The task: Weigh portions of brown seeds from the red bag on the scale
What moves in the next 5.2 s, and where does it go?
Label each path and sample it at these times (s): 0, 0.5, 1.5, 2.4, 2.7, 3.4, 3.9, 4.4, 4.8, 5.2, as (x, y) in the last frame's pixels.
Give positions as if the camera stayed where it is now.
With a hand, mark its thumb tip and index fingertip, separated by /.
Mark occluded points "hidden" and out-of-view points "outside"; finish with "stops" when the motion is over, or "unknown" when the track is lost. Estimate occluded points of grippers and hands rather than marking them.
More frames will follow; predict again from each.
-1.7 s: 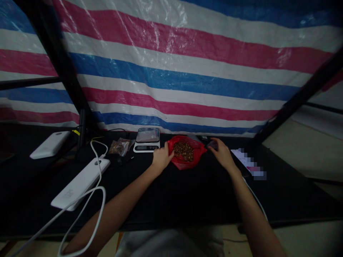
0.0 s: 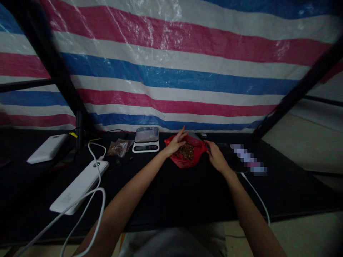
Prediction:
red plastic bag of brown seeds: (186, 151) (187, 151) (188, 152) (183, 157) (185, 158) (180, 156) (187, 159) stops
small clear plastic cup: (207, 146) (208, 148) (215, 143) (189, 148) (185, 152) (188, 146) (183, 134) (169, 137) (171, 136) (165, 139)
small clear zip pouch: (147, 134) (147, 134) (147, 134) (147, 134) (147, 134) (147, 134) (147, 134) (147, 133) (153, 129) (157, 140)
left hand: (188, 141)/(185, 126) (177, 155)/(180, 152) (184, 143)/(190, 138) (174, 152)/(179, 151) (172, 148)/(176, 145) (166, 145)/(168, 144) (174, 147)/(178, 142) (158, 141)/(157, 129) (158, 135)/(156, 122) (164, 146)/(163, 132)
right hand: (209, 151)/(204, 141) (209, 151)/(203, 142) (212, 145)/(223, 133) (193, 151)/(185, 149) (186, 156)/(179, 150) (185, 149)/(185, 141) (180, 136)/(182, 130) (167, 139)/(170, 133) (169, 140)/(171, 132) (166, 143)/(164, 135)

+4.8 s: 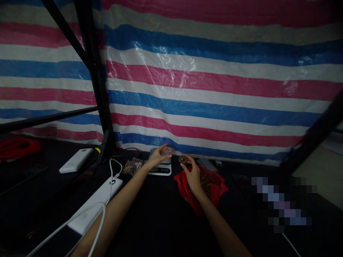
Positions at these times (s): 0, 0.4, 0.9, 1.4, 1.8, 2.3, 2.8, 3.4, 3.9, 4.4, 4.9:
red plastic bag of brown seeds: (204, 188) (204, 188) (204, 188) (204, 188) (204, 188) (204, 188) (204, 188) (204, 188) (197, 187) (194, 186) (191, 188)
small clear plastic cup: (184, 161) (179, 163) (179, 165) (177, 166) (184, 159) (201, 167) (210, 165) (208, 174) (192, 182) (188, 182) (193, 176)
small clear zip pouch: (167, 151) (170, 163) (173, 166) (172, 167) (174, 168) (163, 146) (162, 156) stops
left hand: (172, 157)/(170, 145) (177, 170)/(177, 156) (179, 175)/(178, 160) (179, 175)/(180, 163) (181, 176)/(183, 166) (170, 149)/(168, 144) (182, 171)/(182, 164) (188, 190)/(188, 181) (183, 177)/(185, 182) (181, 175)/(183, 174) (178, 178)/(179, 168)
right hand: (182, 164)/(184, 156) (180, 167)/(177, 158) (180, 170)/(173, 163) (181, 171)/(173, 165) (187, 163)/(181, 154) (200, 173)/(199, 163) (210, 168)/(210, 160) (212, 179)/(205, 175) (194, 186)/(189, 178) (188, 188)/(185, 178) (191, 182)/(190, 172)

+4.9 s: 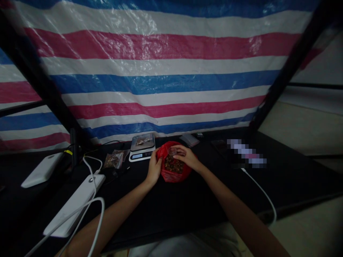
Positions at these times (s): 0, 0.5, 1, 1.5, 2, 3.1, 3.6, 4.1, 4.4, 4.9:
small clear plastic cup: (175, 151) (182, 145) (179, 147) (172, 142) (155, 138) (180, 149) (179, 148) (172, 158) (173, 158) (174, 154)
small clear zip pouch: (143, 141) (147, 139) (148, 140) (147, 145) (147, 147) (142, 133) (138, 141) stops
left hand: (162, 157)/(161, 149) (151, 142)/(148, 132) (152, 144)/(150, 135) (145, 139)/(150, 138) (147, 145)/(153, 143) (148, 134)/(146, 133) (157, 155)/(154, 145) (163, 155)/(164, 151) (162, 155)/(163, 153) (160, 156)/(154, 150)
right hand: (173, 157)/(172, 148) (180, 148)/(179, 140) (178, 151)/(176, 143) (171, 146)/(169, 138) (157, 141)/(152, 135) (183, 149)/(175, 148) (181, 150)/(174, 149) (172, 159)/(166, 155) (172, 161)/(168, 154) (173, 158)/(169, 150)

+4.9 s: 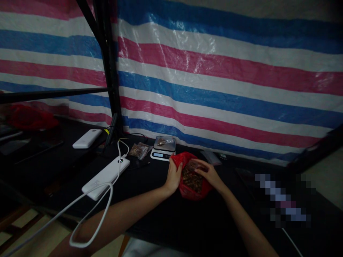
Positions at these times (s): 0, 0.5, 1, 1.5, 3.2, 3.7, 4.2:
small clear plastic cup: (196, 166) (197, 163) (197, 164) (199, 154) (206, 154) (205, 168) (198, 178)
small clear zip pouch: (165, 143) (170, 141) (170, 143) (176, 156) (175, 141) (170, 140) (167, 142)
left hand: (182, 163)/(177, 155) (172, 144)/(171, 134) (173, 146)/(172, 138) (178, 153)/(182, 153) (178, 141)/(180, 137) (175, 144)/(174, 136) (188, 180)/(184, 178)
right hand: (195, 170)/(192, 160) (197, 167)/(195, 158) (196, 168)/(193, 159) (198, 159)/(196, 149) (209, 157)/(202, 149) (207, 171)/(200, 165) (201, 182)/(192, 175)

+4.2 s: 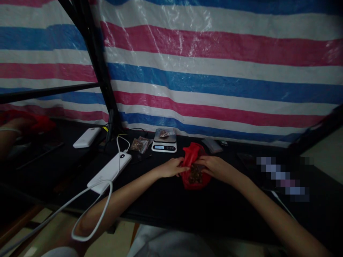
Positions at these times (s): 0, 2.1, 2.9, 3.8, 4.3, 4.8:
small clear plastic cup: (199, 166) (190, 144) (182, 134) (190, 134) (204, 147) (205, 147)
small clear zip pouch: (166, 134) (171, 132) (175, 140) (172, 134) (169, 133) (164, 133)
left hand: (189, 168)/(186, 167) (175, 136)/(175, 133) (176, 144)/(178, 143) (175, 137)/(178, 133) (172, 137)/(171, 129) (168, 140)/(170, 143)
right hand: (203, 169)/(193, 163) (189, 146)/(188, 139) (183, 137)/(179, 132) (193, 137)/(187, 130) (204, 151)/(202, 143) (205, 152)/(204, 143)

